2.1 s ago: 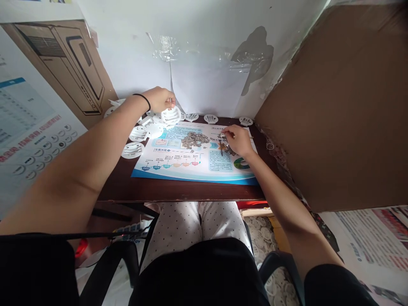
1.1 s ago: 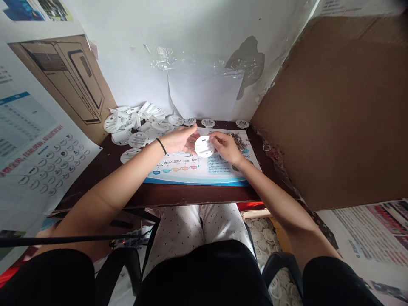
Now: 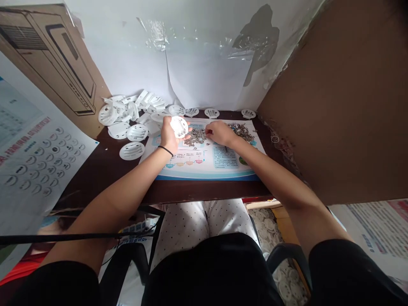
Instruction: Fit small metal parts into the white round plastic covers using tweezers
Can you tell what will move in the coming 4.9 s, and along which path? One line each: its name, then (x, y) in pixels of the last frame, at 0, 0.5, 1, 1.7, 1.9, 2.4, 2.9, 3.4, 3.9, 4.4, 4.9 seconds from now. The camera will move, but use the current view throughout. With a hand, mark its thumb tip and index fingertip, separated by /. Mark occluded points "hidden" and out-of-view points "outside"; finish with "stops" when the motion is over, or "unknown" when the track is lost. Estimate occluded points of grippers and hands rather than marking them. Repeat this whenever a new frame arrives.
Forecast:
white round slotted plastic cover: (179, 127) (184, 129) (195, 140) (195, 141) (200, 140) stops
left hand: (171, 114)/(183, 117) (179, 116)/(192, 120) (193, 129)/(206, 136) (194, 130)/(208, 135) (194, 125)/(211, 133) (190, 126)/(211, 136) (192, 127)/(212, 137) (194, 121)/(212, 140) (194, 121)/(213, 138) (192, 121)/(211, 138) (190, 122)/(207, 139)
right hand: (209, 135)/(206, 138) (210, 129)/(208, 134) (205, 134)/(205, 129) (207, 132)/(208, 133) (210, 132)/(209, 129) (204, 131)/(205, 133) (202, 129)/(206, 134) (204, 131)/(206, 136) (205, 133)/(205, 136) (206, 135)/(204, 138) (204, 136)/(201, 140)

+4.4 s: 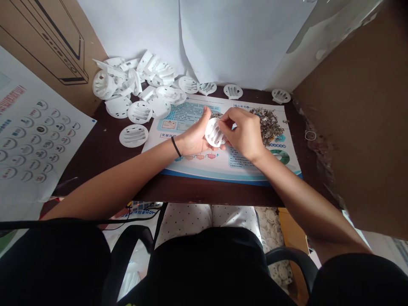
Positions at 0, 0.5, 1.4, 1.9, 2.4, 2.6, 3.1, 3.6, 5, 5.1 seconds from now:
white round slotted plastic cover: (215, 132) (214, 131) (215, 131) (214, 130) (211, 128) (210, 123) (209, 124) (213, 131) (211, 135) (211, 135)
thin metal tweezers: hidden hidden hidden hidden hidden (245, 138) (244, 133) (250, 105) (232, 122) (231, 122)
left hand: (207, 101)/(229, 127) (205, 103)/(224, 128) (209, 100)/(226, 127) (208, 105)/(225, 130) (204, 103)/(223, 123) (201, 99)/(225, 119) (197, 101)/(225, 119) (211, 108)/(228, 133) (215, 142)/(217, 143) (215, 142)/(217, 143)
right hand: (224, 123)/(220, 127) (221, 124)/(216, 128) (223, 120)/(219, 124) (220, 122)/(215, 127) (217, 125)/(210, 128) (241, 103)/(229, 103) (243, 135)/(248, 138) (239, 100)/(242, 109) (220, 120)/(221, 126) (220, 120)/(222, 126)

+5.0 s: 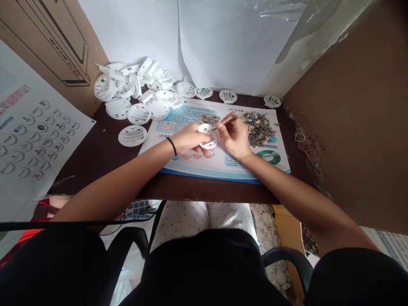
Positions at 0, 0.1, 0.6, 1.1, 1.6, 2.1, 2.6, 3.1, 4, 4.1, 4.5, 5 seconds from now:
thin metal tweezers: (226, 122) (226, 123) (228, 120) (235, 116) (223, 126) (220, 129) (232, 119) (230, 121) (229, 121) (229, 122) (228, 121) (234, 115)
left hand: (211, 142)/(213, 143) (211, 142)/(213, 144) (212, 140)/(213, 141) (215, 138)/(212, 138) (210, 144)/(211, 142) (211, 142)/(212, 135) (211, 135)/(211, 131) (210, 134)/(211, 133) (210, 135)/(210, 132) (210, 135)/(210, 132) (211, 135)/(210, 132) (208, 130)/(206, 129)
right hand: (216, 121)/(217, 127) (216, 121)/(217, 127) (219, 118)/(217, 121) (230, 106)/(217, 119) (217, 123)/(219, 134) (211, 130)/(217, 139) (222, 114)/(224, 123) (222, 118)/(228, 126) (221, 118)/(228, 125) (220, 118)/(227, 125) (216, 119)/(222, 127) (229, 111)/(227, 121)

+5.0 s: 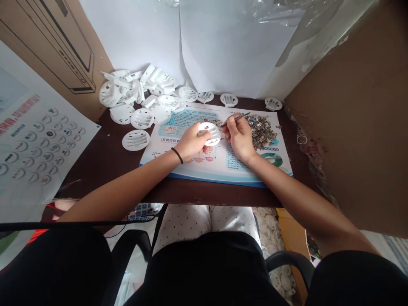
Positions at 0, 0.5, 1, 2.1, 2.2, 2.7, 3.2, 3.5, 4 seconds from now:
white round slotted plastic cover: (210, 133) (209, 127) (206, 125) (211, 137) stops
thin metal tweezers: (235, 119) (226, 117) (225, 121) (228, 126) (228, 127) (229, 127) (226, 128) stops
left hand: (209, 133)/(207, 132) (211, 125)/(213, 130) (205, 124)/(210, 125) (215, 137)/(213, 134) (214, 136)/(214, 134) (212, 133)/(211, 133) (212, 135)/(211, 135) (212, 134)/(211, 133) (208, 133)/(209, 135)
right hand: (230, 115)/(228, 125) (220, 123)/(222, 111) (223, 119)/(222, 120) (229, 120)/(227, 132) (226, 122)/(226, 133) (230, 122)/(227, 133) (223, 124)/(223, 135) (227, 123)/(226, 134) (224, 126)/(223, 136)

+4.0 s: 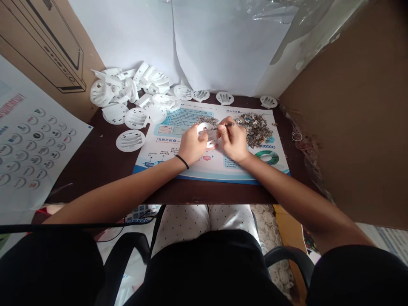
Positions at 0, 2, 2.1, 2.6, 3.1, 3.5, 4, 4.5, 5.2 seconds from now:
white round slotted plastic cover: (207, 135) (207, 134) (205, 132) (195, 124) (201, 127) (202, 127) (202, 128) (203, 129) (205, 131)
thin metal tweezers: (222, 127) (231, 121) (238, 113) (225, 138) stops
small metal part: hidden hidden hidden hidden hidden hidden (241, 116) (229, 117) (218, 124)
left hand: (205, 132)/(206, 134) (208, 131)/(208, 126) (207, 129)/(207, 125) (200, 120)/(202, 119) (200, 119)/(208, 120) (201, 118)/(207, 120) (203, 120)/(207, 121) (204, 123)/(210, 123) (207, 124)/(212, 124)
right hand: (220, 124)/(220, 134) (229, 116)/(224, 128) (233, 109)/(227, 122) (235, 124)/(239, 129) (242, 122)/(239, 121) (247, 117)/(244, 120) (240, 120)/(240, 116) (228, 116)/(230, 113) (217, 124)/(218, 126)

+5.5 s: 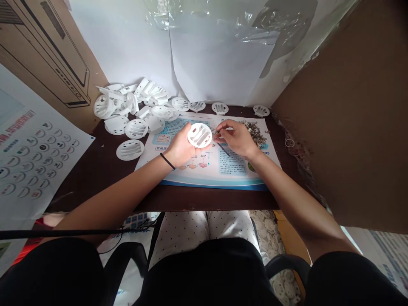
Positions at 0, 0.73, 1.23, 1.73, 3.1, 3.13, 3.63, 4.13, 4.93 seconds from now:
left hand: (190, 121)/(204, 126) (193, 125)/(211, 128) (199, 126)/(211, 131) (194, 120)/(202, 124) (196, 123)/(206, 127) (197, 123)/(206, 128) (199, 125)/(208, 129) stops

